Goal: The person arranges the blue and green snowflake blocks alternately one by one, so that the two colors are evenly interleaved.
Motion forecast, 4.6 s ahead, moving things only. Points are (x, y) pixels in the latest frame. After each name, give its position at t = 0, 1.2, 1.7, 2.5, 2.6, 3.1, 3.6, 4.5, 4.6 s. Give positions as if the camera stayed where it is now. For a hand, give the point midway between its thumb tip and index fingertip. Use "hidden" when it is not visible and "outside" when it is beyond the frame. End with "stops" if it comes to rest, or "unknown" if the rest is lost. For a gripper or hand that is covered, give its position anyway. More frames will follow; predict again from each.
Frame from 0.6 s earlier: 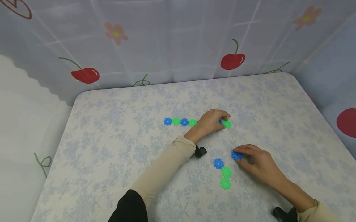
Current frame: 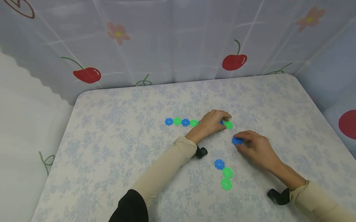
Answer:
blue snowflake block: (238, 141) (238, 125) stops
green snowflake block: (228, 173) (228, 173) (228, 173) (228, 173) (228, 173) (228, 173) (230, 175) (235, 178) (236, 177)
left hand: (231, 122) (231, 122) (230, 122) (230, 122) (231, 122) (231, 122) (235, 124) (240, 124) (240, 124)
right hand: (237, 141) (237, 125) (240, 127) (231, 168) (231, 171) (229, 174) (231, 177) (235, 179) (236, 177)

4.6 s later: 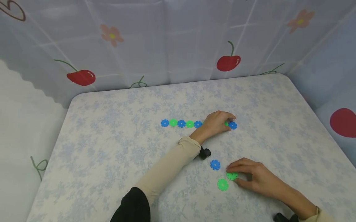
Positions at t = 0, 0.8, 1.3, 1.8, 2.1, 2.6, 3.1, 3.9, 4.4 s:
green snowflake block: (232, 176) (241, 146) (243, 133) (242, 125) stops
right hand: (232, 177) (242, 148) (243, 133) (243, 126) (242, 125) (242, 126) (243, 136) (218, 165) (216, 167)

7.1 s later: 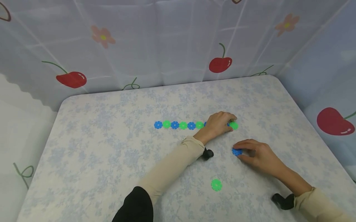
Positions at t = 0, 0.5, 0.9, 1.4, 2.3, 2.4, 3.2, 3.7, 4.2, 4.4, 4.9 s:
blue snowflake block: (237, 151) (244, 134) (244, 128) (243, 124) stops
left hand: (237, 124) (237, 125) (237, 125) (237, 124) (237, 124) (237, 124) (238, 124) (247, 124) stops
right hand: (238, 152) (245, 135) (245, 129) (244, 124) (244, 124) (244, 126) (217, 183) (215, 188) (215, 192) (216, 193) (220, 189)

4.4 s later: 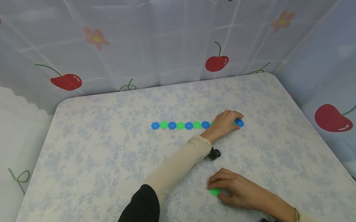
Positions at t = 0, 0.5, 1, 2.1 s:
green snowflake block: (215, 191) (219, 187) (230, 168) (249, 131)
right hand: (214, 193) (218, 189) (230, 170) (249, 131)

